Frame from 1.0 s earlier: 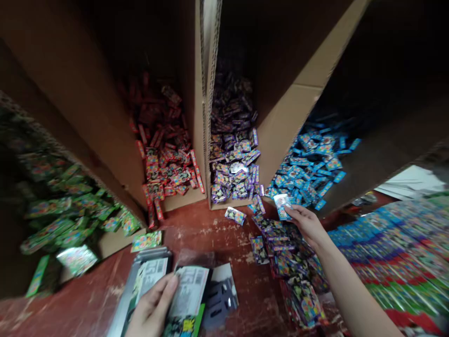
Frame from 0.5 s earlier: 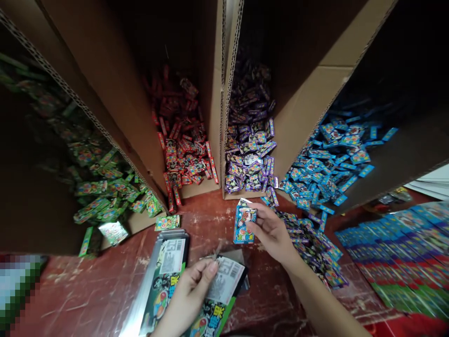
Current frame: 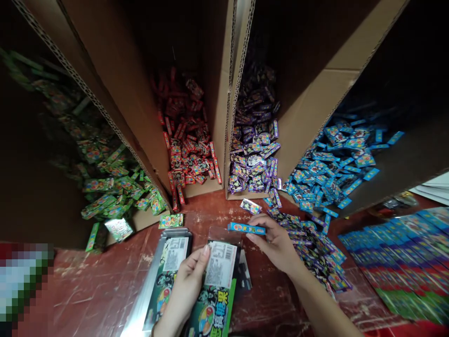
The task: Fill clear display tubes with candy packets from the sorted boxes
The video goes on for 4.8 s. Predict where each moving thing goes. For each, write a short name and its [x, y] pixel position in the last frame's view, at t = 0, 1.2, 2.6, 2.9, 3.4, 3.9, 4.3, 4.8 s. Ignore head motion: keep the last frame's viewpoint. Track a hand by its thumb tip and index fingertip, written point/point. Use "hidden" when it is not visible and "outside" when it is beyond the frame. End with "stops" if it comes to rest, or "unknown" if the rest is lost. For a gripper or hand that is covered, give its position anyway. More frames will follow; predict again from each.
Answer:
green and black printed display package: [215, 295] [214, 303] [214, 290] [205, 295] [207, 299] [193, 290] [185, 284] [194, 292]
blue candy packet: [246, 228] [238, 235] hidden hidden hidden hidden hidden hidden
purple candy packet: [251, 206] [251, 206] [251, 206] [248, 204] [212, 234] hidden hidden hidden
red candy packet: hidden hidden hidden hidden hidden hidden [186, 201] [234, 223]
left hand: [212, 248]/[222, 253] [217, 259]/[226, 268] [209, 247]/[218, 249] [201, 255]/[201, 261] [209, 258]/[211, 255] [186, 258]/[192, 258] [175, 263]/[180, 259] [187, 257]/[193, 256]
right hand: [251, 234]/[251, 228] [245, 240]/[238, 225] [220, 260]/[223, 253] [247, 205]/[250, 200] [215, 233]/[213, 224] [208, 212]/[209, 211] [185, 204]/[191, 188] [236, 220]/[229, 219]

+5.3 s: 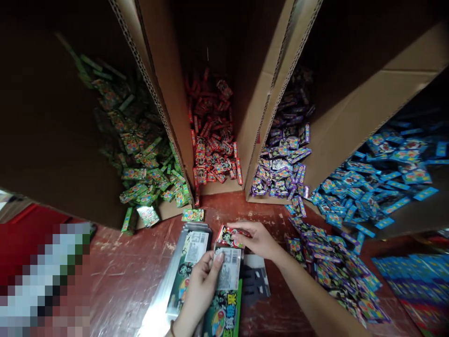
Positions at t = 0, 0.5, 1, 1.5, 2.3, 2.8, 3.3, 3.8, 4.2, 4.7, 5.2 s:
green and black printed display package: [223, 296] [230, 306] [229, 305] [212, 302] [216, 288] [227, 298] [223, 299] [226, 301] [225, 307] [228, 311] [228, 326]
red candy packet: [229, 237] [244, 255] [244, 256] hidden hidden hidden hidden hidden hidden hidden hidden
green candy packet: [193, 215] [193, 215] [193, 215] [193, 215] [241, 216] [241, 220] [228, 242] [224, 246] hidden hidden hidden
left hand: [223, 257]/[226, 262] [231, 269]/[236, 274] [231, 267]/[233, 279] [208, 261]/[214, 265] [210, 253]/[215, 254] [225, 262]/[228, 266] [219, 260]/[224, 263] [214, 261]/[216, 253] [219, 264]/[221, 257] [224, 261]/[222, 259] [222, 303]/[214, 298]
right hand: [232, 237]/[226, 227] [240, 253]/[233, 251] [235, 249]/[236, 250] [215, 253]/[214, 248] [242, 224]/[239, 224] [253, 219]/[245, 208] [223, 246]/[213, 233] [227, 254]/[225, 240] [233, 263]/[234, 247] [231, 261]/[230, 259] [241, 299]/[233, 294]

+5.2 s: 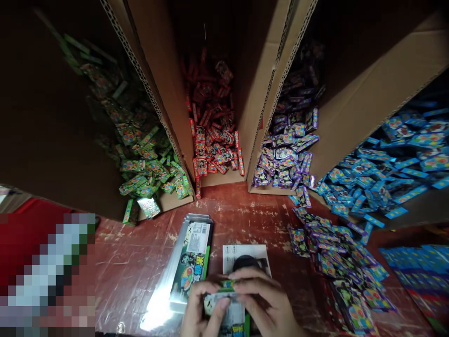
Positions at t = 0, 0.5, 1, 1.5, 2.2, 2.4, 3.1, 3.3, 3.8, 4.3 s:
green and black printed display package: [229, 315] [223, 302] [217, 295] [223, 291] [230, 295] [231, 294] [243, 245] [233, 270] [240, 299] [244, 301]
left hand: [222, 292]/[215, 286] [209, 266]/[206, 264] [200, 260]/[196, 259] [216, 248]/[214, 250] [236, 252]/[228, 241] [237, 252]/[228, 240] [205, 253]/[203, 237] [212, 245]/[198, 226] [229, 264]/[217, 244] [240, 270]/[232, 257]
right hand: [242, 288]/[234, 284] [241, 247]/[233, 252] [232, 249]/[224, 228] [239, 233]/[242, 217] [231, 244]/[226, 222] [231, 245]/[228, 221] [272, 237]/[274, 210] [259, 293]/[260, 242] [258, 262]/[272, 238] [253, 259]/[264, 235]

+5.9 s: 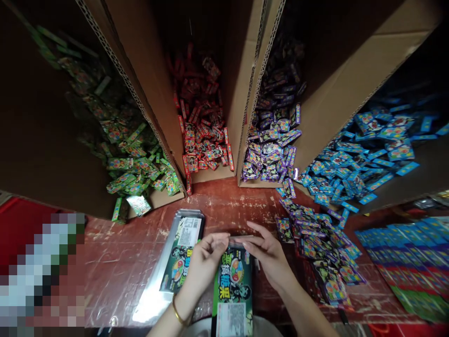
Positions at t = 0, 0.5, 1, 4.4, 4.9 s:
left hand: [230, 242]/[232, 241] [237, 251]/[234, 245] [240, 252]/[233, 246] unknown
right hand: [246, 243]/[248, 223] [247, 244]/[245, 232] [238, 233]/[241, 236] [347, 221]/[335, 215] unknown

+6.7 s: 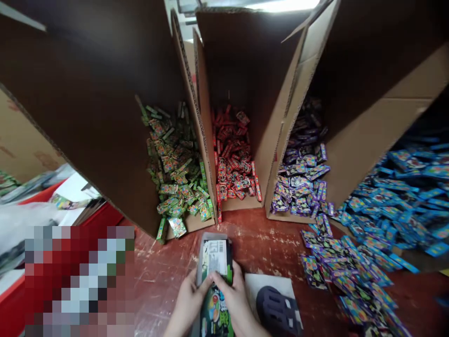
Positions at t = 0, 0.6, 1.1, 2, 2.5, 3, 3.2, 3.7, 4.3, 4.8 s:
stack of flat display packages: [214, 286] [222, 268] [226, 276] [234, 290] stops
gray slotted plastic piece: [276, 310] [276, 310] [276, 310] outside stops
white sticker sheet: [268, 291] [268, 291] [268, 291] [282, 286] [289, 276] [285, 275] [285, 274] [284, 271] [286, 274] [283, 271]
left hand: [215, 272]/[213, 269] [224, 279]/[219, 275] unknown

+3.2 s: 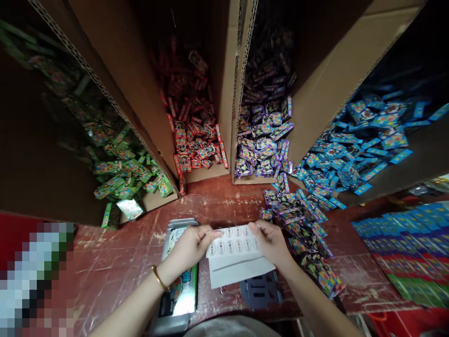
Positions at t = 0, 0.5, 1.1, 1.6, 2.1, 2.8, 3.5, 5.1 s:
white sticker sheet: [234, 243] [233, 241] [234, 244] [232, 241] [228, 239] [224, 241] [231, 245] hidden
left hand: [220, 233]/[210, 247] [218, 234]/[208, 247] [220, 237]/[210, 250] [218, 236]/[213, 246] [213, 230]/[211, 238] [211, 231]/[208, 240] [220, 235]/[217, 241] unknown
right hand: [251, 224]/[257, 239] [251, 227]/[251, 230] [250, 231]/[249, 232] [249, 226]/[251, 232] [247, 228]/[248, 229] [248, 229]/[249, 240] [265, 292]/[259, 275] [367, 254]/[364, 252]

